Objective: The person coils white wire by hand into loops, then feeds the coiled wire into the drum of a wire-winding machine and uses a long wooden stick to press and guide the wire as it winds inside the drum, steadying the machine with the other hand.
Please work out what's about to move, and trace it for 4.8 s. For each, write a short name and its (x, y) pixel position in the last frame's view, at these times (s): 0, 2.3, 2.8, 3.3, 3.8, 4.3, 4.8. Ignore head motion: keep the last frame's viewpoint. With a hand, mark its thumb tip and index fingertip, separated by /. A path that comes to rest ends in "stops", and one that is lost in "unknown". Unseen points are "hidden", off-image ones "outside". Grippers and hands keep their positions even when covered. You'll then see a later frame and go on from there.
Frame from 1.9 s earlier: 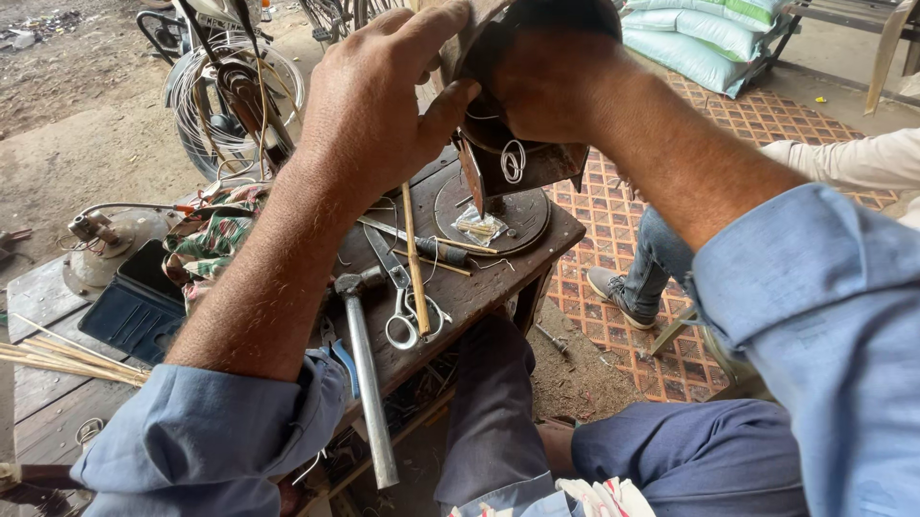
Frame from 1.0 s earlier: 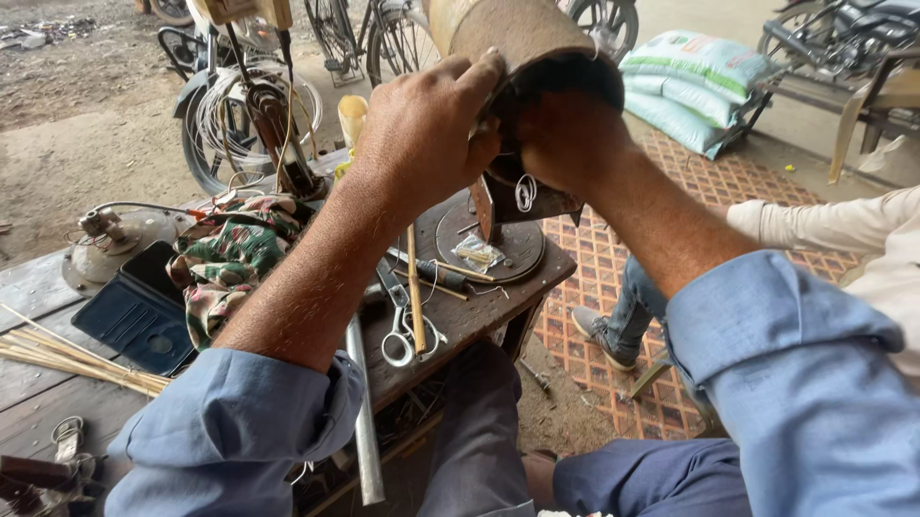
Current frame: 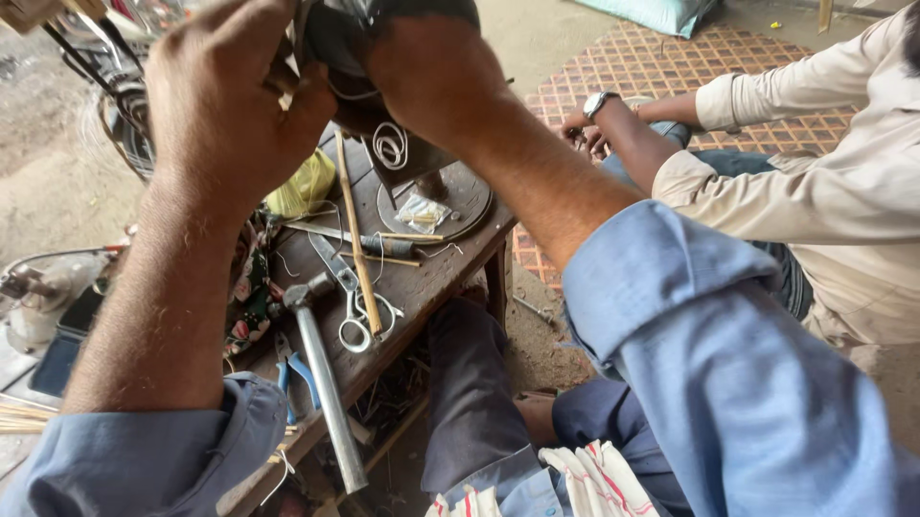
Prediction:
long bamboo stick: (354, 227) (354, 227) (354, 227) (354, 227) (354, 227) (377, 215) (488, 280)
rusty metal drum: (374, 36) hidden hidden (432, 58) (449, 63) stops
right hand: (350, 40)/(345, 29) (572, 362)/(574, 353) (577, 366)/(577, 354) (583, 364)/(580, 348) (590, 368)/(593, 356) (582, 368)/(582, 356) (533, 326)/(521, 274)

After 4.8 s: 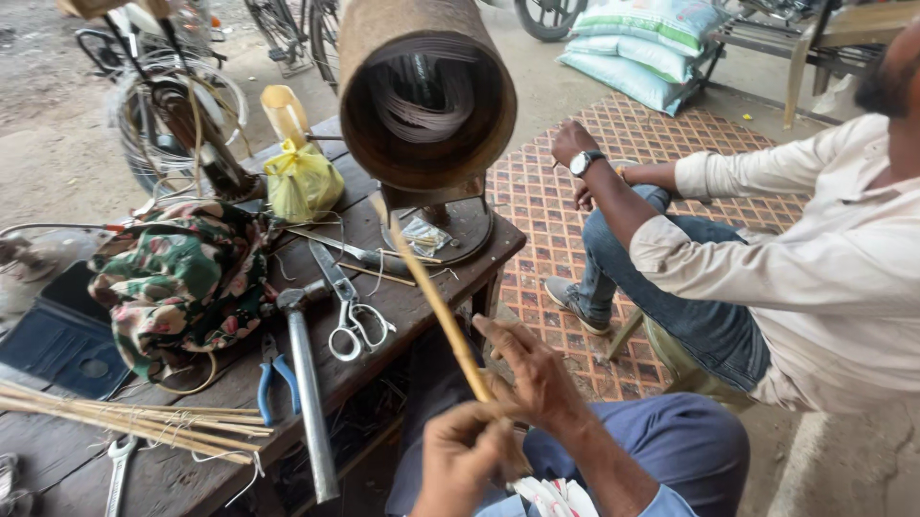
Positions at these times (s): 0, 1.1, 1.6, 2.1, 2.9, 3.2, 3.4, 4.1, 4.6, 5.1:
long bamboo stick: (446, 323) (667, 256) (679, 285) (647, 275) (641, 223) (642, 228) (650, 221) (684, 297) (606, 293) (574, 267)
rusty metal drum: (427, 86) (434, 95) (439, 84) (426, 40) (434, 27) (435, 42) (435, 50) (436, 60) stops
coil of white wire: (424, 103) (424, 103) (446, 90) (435, 93) (440, 93) (437, 97) (440, 101) (445, 102) (436, 99) (454, 92)
left hand: (507, 426)/(518, 415) (358, 106)/(340, 59) (380, 138)/(340, 92) (438, 184)/(412, 87) (436, 170)/(434, 107) (447, 179)/(437, 103) (444, 185)/(403, 128) (436, 157)/(400, 103) (437, 152)/(373, 81) (446, 155)/(396, 94)
right hand: (486, 377)/(481, 321) (708, 381)/(701, 350) (718, 385)/(710, 344) (569, 220)/(559, 207) (620, 122)/(557, 77) (620, 113)/(545, 97) (632, 102)/(543, 115) (794, 279)/(668, 250) (554, 165)/(539, 146) (517, 146)/(512, 136)

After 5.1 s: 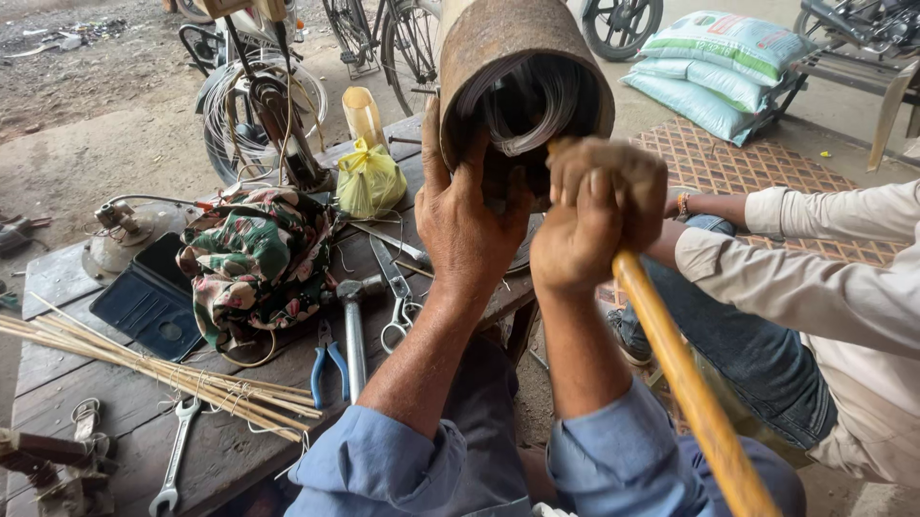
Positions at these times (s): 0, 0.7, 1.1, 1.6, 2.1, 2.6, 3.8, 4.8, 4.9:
long bamboo stick: (647, 304) (721, 269) (681, 311) (672, 279) (748, 261) (803, 378) (706, 211) (726, 248) (699, 231)
rusty metal drum: (520, 83) (526, 89) (523, 80) (522, 83) (527, 91) (527, 82) (526, 71) (526, 59) (526, 59)
coil of white wire: (526, 112) (525, 116) (522, 115) (525, 115) (525, 116) (526, 118) (539, 119) stops
left hand: (519, 176)/(479, 113) (519, 173)/(482, 112) (515, 174)/(470, 108) (515, 178)/(474, 106) (509, 180)/(478, 105) (508, 184)/(486, 110) (520, 182)/(475, 106) (526, 186)/(503, 121) (524, 186)/(501, 123)
right hand: (606, 178)/(599, 166) (656, 126)/(621, 151) (642, 171)/(611, 181) (632, 137)/(600, 176) (686, 124)/(635, 170) (890, 356)/(779, 357) (652, 73)/(599, 133) (662, 113)/(626, 157) (635, 102)/(613, 148)

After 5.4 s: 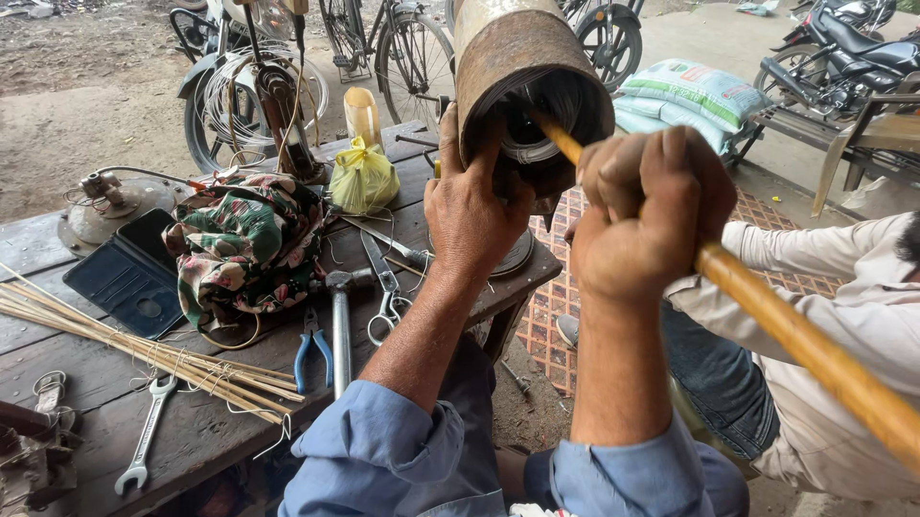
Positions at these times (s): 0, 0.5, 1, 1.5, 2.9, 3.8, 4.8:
long bamboo stick: (726, 273) (738, 280) (698, 252) (669, 219) (721, 300) (779, 293) (747, 326)
coil of white wire: (532, 135) (534, 137) (541, 135) (534, 139) (511, 119) (535, 125) (540, 124)
left hand: (511, 182)/(494, 114) (522, 190)/(498, 131) (520, 191)/(499, 127) (517, 188)/(488, 126) (517, 180)/(493, 127) (533, 210)/(512, 136) (564, 202)/(520, 141)
right hand: (671, 143)/(635, 205) (750, 194)/(692, 225) (719, 243)/(667, 256) (612, 119)/(593, 161) (694, 221)/(632, 221) (829, 218)/(727, 264) (781, 278)/(701, 307)

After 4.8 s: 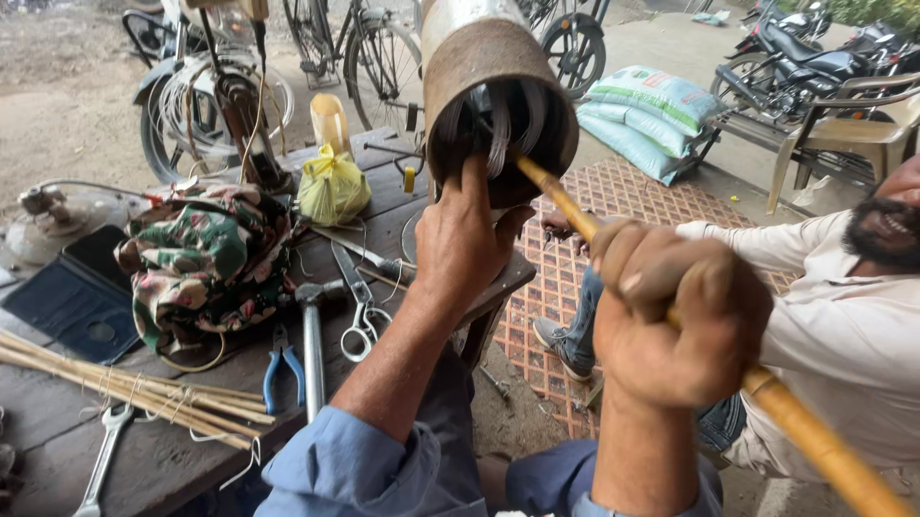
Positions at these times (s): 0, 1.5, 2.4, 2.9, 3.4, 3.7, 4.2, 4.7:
long bamboo stick: (704, 342) (659, 292) (670, 312) (757, 329) (699, 339) (677, 343) (633, 437) (594, 431)
rusty metal drum: (493, 89) (492, 93) (498, 98) (517, 122) (532, 142) (529, 160) (499, 118) (482, 112)
left hand: (527, 211)/(480, 150) (517, 209)/(470, 156) (483, 138)/(460, 108) unknown
right hand: (734, 294)/(660, 321) (650, 243)/(609, 253) (788, 389)/(737, 403) (760, 425)/(717, 426) (610, 341)/(594, 348) (623, 350)/(604, 351) (601, 385)/(594, 390) (576, 398)/(574, 402)

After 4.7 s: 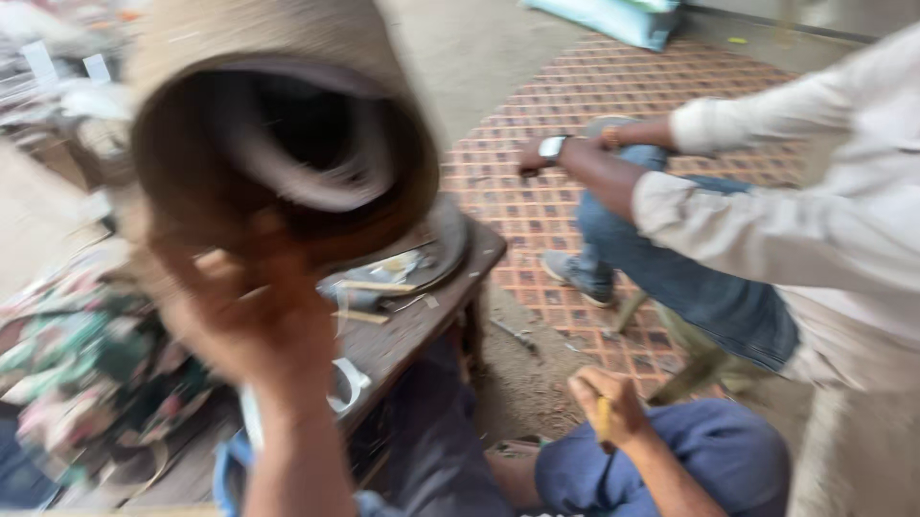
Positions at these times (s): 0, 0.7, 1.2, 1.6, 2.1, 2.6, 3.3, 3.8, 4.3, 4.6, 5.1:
long bamboo stick: (604, 416) (608, 438) (587, 425) (565, 435) (545, 426) (545, 422) (753, 385) outside (707, 288) (718, 334) (696, 331)
rusty metal drum: (280, 115) (320, 111) (321, 118) (335, 113) (342, 104) (334, 90) (381, 86) (383, 78) (355, 48) (361, 52) (378, 84)
coil of white wire: (305, 158) (305, 158) (305, 158) (305, 158) (305, 158) (305, 158) (305, 158) (401, 110) (399, 92) (397, 102) (396, 106)
left hand: (252, 227)/(162, 197) (234, 199)/(146, 124) (252, 258)/(260, 257) (261, 255)/(306, 279) (268, 225)/(310, 281) (259, 211)/(286, 250) (323, 188)/(242, 136) (376, 215)/(270, 189) (409, 228)/(370, 124) (320, 175)/(200, 107) (305, 174)/(214, 64)
right hand: (575, 383)/(576, 386) (562, 408)/(561, 403) (560, 402)/(570, 405) (547, 418)/(566, 422) (536, 414)/(566, 424) (538, 411)/(563, 420) outside/(889, 506) unknown

